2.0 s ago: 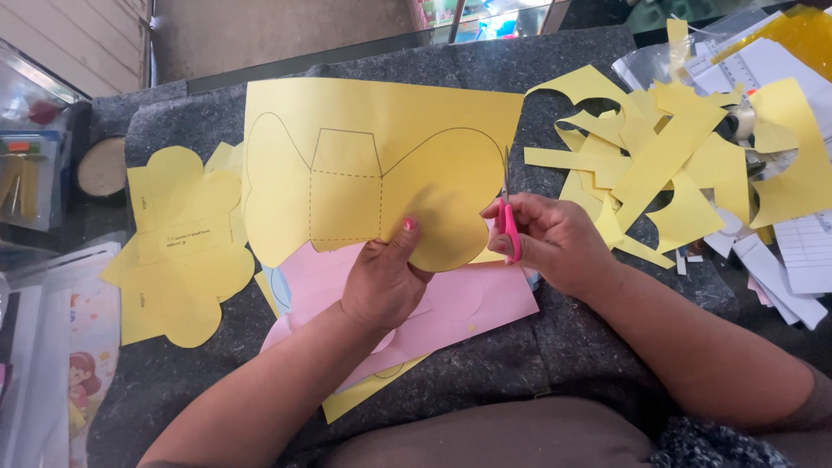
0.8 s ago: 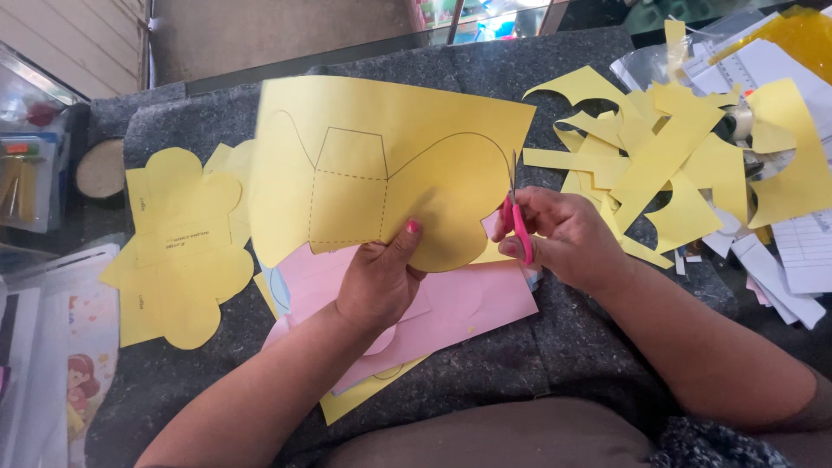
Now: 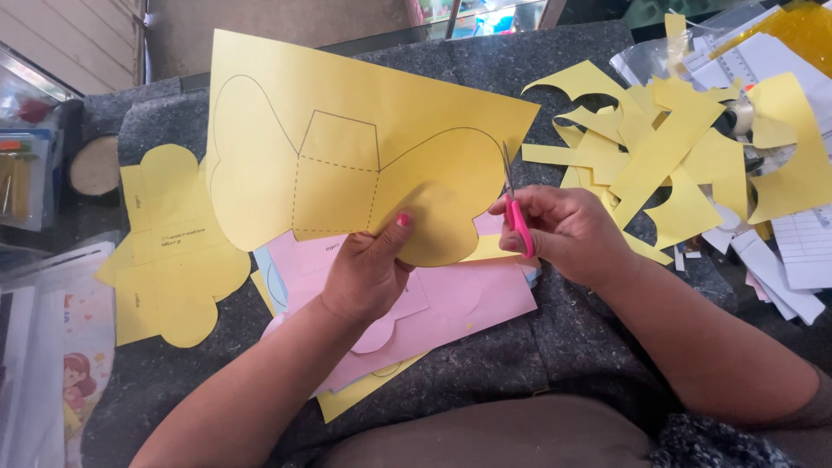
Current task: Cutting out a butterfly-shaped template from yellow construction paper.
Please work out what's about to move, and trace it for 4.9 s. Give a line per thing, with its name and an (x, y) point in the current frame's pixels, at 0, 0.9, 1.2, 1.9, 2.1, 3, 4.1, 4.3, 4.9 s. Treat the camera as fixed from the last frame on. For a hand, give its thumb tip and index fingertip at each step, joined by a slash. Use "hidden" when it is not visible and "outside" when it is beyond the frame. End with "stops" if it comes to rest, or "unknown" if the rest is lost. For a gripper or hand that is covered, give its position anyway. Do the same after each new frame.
pink-handled scissors: (514, 212) (515, 211) (515, 210) (521, 212) (522, 213) (527, 218) (529, 226) (529, 230) (527, 234)
left hand: (401, 213)/(415, 194) (393, 208)/(406, 191) (391, 212)/(403, 199) (394, 220)/(404, 208) (396, 217)/(408, 202) (392, 216)/(405, 200) (396, 234)/(412, 225) (398, 237)/(412, 232) (391, 242)/(405, 244)
right hand: (505, 249)/(500, 214) (507, 248)/(506, 221) (509, 246)/(508, 220) (516, 250)/(513, 220) (517, 251)/(514, 221) (524, 257)/(520, 225) (528, 275)/(522, 245) (530, 273)/(527, 246) (530, 276)/(521, 242)

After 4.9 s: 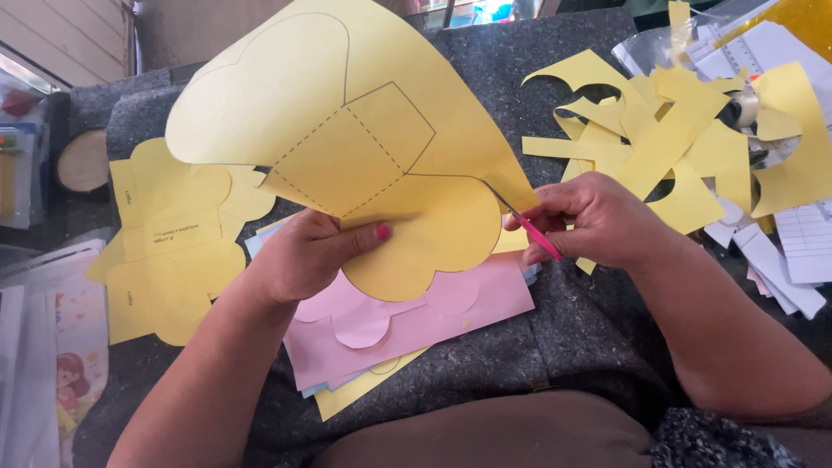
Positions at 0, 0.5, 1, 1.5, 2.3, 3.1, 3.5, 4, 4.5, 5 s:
yellow paper sheet with butterfly template: (361, 149) (365, 157) (394, 164) (399, 181) (403, 178) (404, 179) (409, 179) (417, 186) (415, 182) (422, 185)
pink-handled scissors: (525, 225) (523, 229) (520, 244) (518, 243) (521, 243) (521, 243) (519, 248) (515, 248) stops
left hand: (386, 234)/(400, 237) (379, 222)/(391, 215) (370, 214)/(382, 193) (379, 218)/(392, 202) (381, 221)/(393, 208) (382, 221)/(394, 210) (388, 227)/(401, 216) (399, 231)/(412, 218) (401, 232)/(412, 220) (404, 240)/(416, 225)
right hand: (529, 267)/(519, 233) (522, 269)/(526, 244) (520, 287)/(508, 243) (518, 289)/(497, 227) (524, 284)/(508, 227) (527, 283)/(520, 232) (525, 290)/(518, 243) (523, 292)/(511, 241) (520, 288)/(505, 235) (516, 287)/(519, 247)

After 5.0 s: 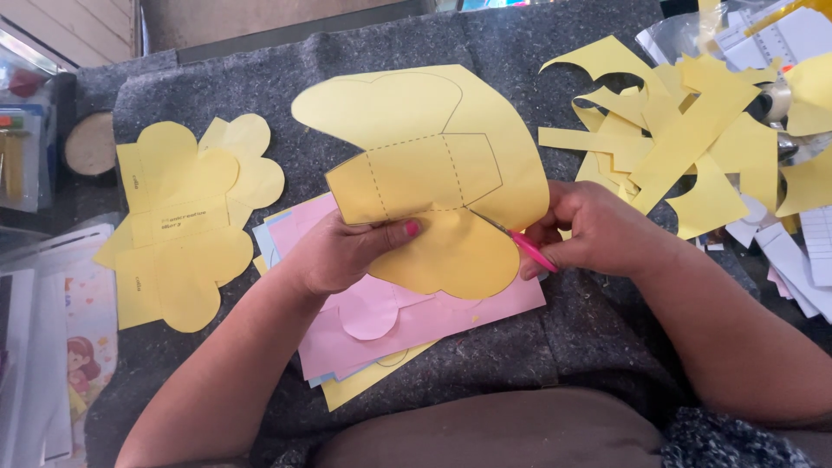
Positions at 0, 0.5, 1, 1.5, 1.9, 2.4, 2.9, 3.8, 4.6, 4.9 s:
yellow paper sheet with butterfly template: (432, 175) (435, 169) (446, 194) (413, 172) (391, 151) (408, 162) (429, 171) (424, 178) (481, 222) (479, 215)
pink-handled scissors: (521, 242) (523, 242) (529, 243) (530, 238) (562, 238) (533, 202) (507, 169) (514, 174) hidden hidden
left hand: (413, 230)/(424, 216) (413, 230)/(426, 216) (360, 254)/(396, 204) (397, 210)/(408, 196) (374, 187)/(380, 160) (373, 183)/(385, 155) (437, 207)/(442, 241) (459, 231)/(448, 215) (452, 237)/(464, 220) (454, 240)/(464, 222)
right hand: (525, 280)/(528, 240) (525, 279)/(521, 235) (535, 276)/(548, 252) (555, 262)/(538, 238) (573, 256)/(555, 229) (541, 266)/(543, 256) (540, 262)/(541, 250) (555, 302)/(553, 288) (550, 302)/(546, 285) (551, 305)/(545, 285)

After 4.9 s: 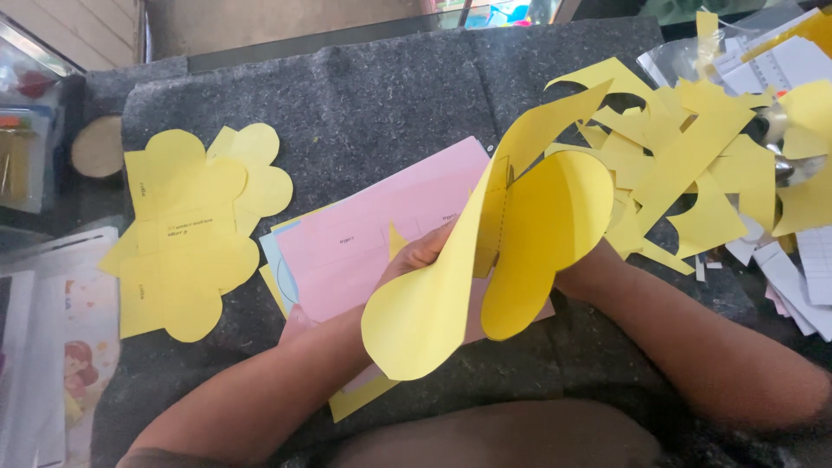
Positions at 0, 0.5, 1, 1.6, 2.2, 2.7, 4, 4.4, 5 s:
yellow paper sheet with butterfly template: (487, 227) (489, 222) (492, 215) (491, 214) (496, 221) (502, 221) (431, 176) (453, 204) (456, 209)
pink-handled scissors: hidden hidden (501, 177) (503, 178) (508, 186) (507, 180) (634, 211) (540, 249) (535, 238)
left hand: (463, 252)/(472, 234) (470, 246)/(476, 234) (479, 246)/(464, 227) (469, 251)/(449, 225) (462, 244)/(444, 219) (472, 249)/(455, 221) (397, 201)/(401, 191) (435, 231)/(438, 219) (433, 234)/(437, 224)
right hand: (553, 317)/(547, 298) (549, 311)/(544, 291) (545, 306)/(539, 284) (547, 304)/(540, 278) (551, 300)/(543, 273) (533, 257)/(524, 224) (636, 245)/(618, 212) (551, 289)/(539, 257) (544, 275)/(528, 241)

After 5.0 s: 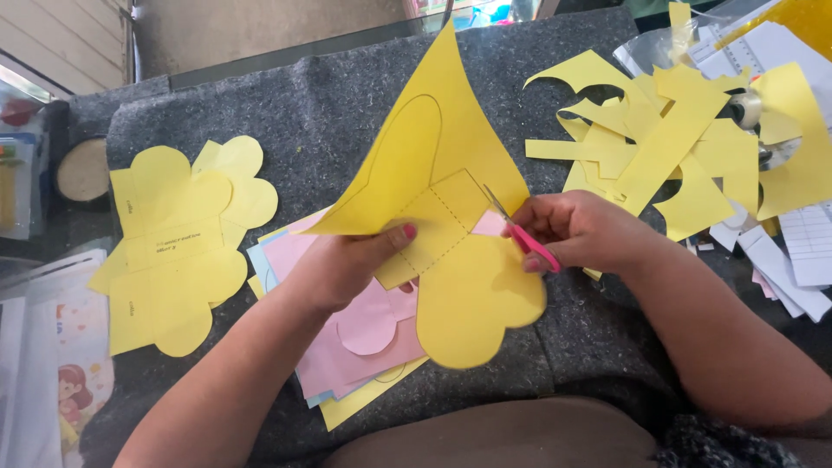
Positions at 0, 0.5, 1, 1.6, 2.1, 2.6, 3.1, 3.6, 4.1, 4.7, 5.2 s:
yellow paper sheet with butterfly template: (435, 208) (434, 211) (435, 211) (435, 212) (434, 212) (434, 210) (435, 210) (442, 223) (441, 223) (434, 221) (416, 191)
left hand: (412, 234)/(418, 224) (408, 237)/(419, 226) (409, 237)/(422, 227) (407, 235)/(423, 226) (405, 235)/(421, 226) (407, 235)/(422, 227) (405, 235)/(421, 229) (411, 245)/(428, 236) (415, 250)/(434, 238) (409, 246)/(424, 233) (391, 218)/(394, 200)
right hand: (528, 270)/(512, 237) (520, 275)/(512, 236) (519, 275)/(506, 232) (522, 276)/(511, 234) (519, 276)/(509, 234) (519, 267)/(512, 231) (516, 267)/(510, 231) (518, 275)/(508, 233) (518, 268)/(512, 229) (516, 264)/(513, 229) (524, 287)/(513, 247)

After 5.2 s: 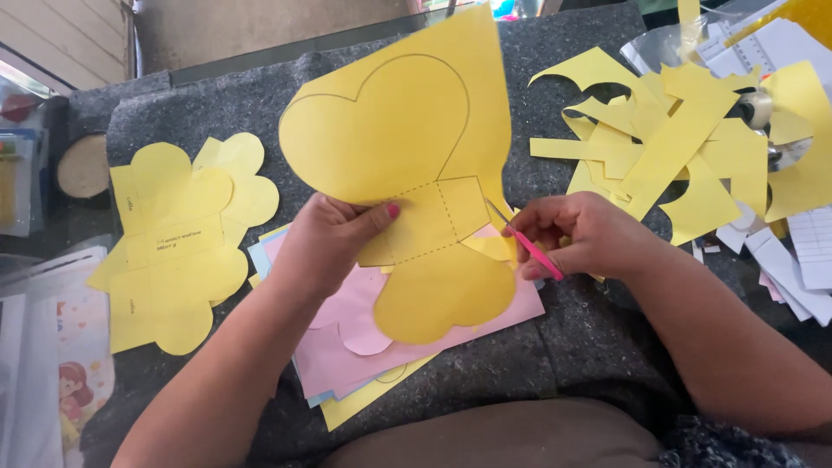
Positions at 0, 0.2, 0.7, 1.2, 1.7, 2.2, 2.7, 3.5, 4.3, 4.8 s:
yellow paper sheet with butterfly template: (419, 189) (414, 211) (414, 241) stops
pink-handled scissors: (524, 241) (522, 257) (512, 264) (510, 261) (509, 262) (509, 263) (510, 264) (508, 260) stops
left hand: (393, 216)/(396, 198) (390, 223)/(387, 227) (393, 243)/(391, 250) (395, 246)/(394, 248) (393, 247)/(393, 250) (395, 246)/(393, 249) (398, 246)/(396, 250) (397, 247)/(396, 249) (401, 248)/(399, 252) (405, 247)/(398, 253)
right hand: (527, 285)/(516, 245) (531, 298)/(521, 260) (519, 305)/(506, 267) (523, 300)/(510, 266) (524, 303)/(507, 263) (526, 301)/(506, 260) (524, 305)/(506, 256) (525, 301)/(507, 260) (520, 296)/(506, 262) (523, 282)/(511, 256)

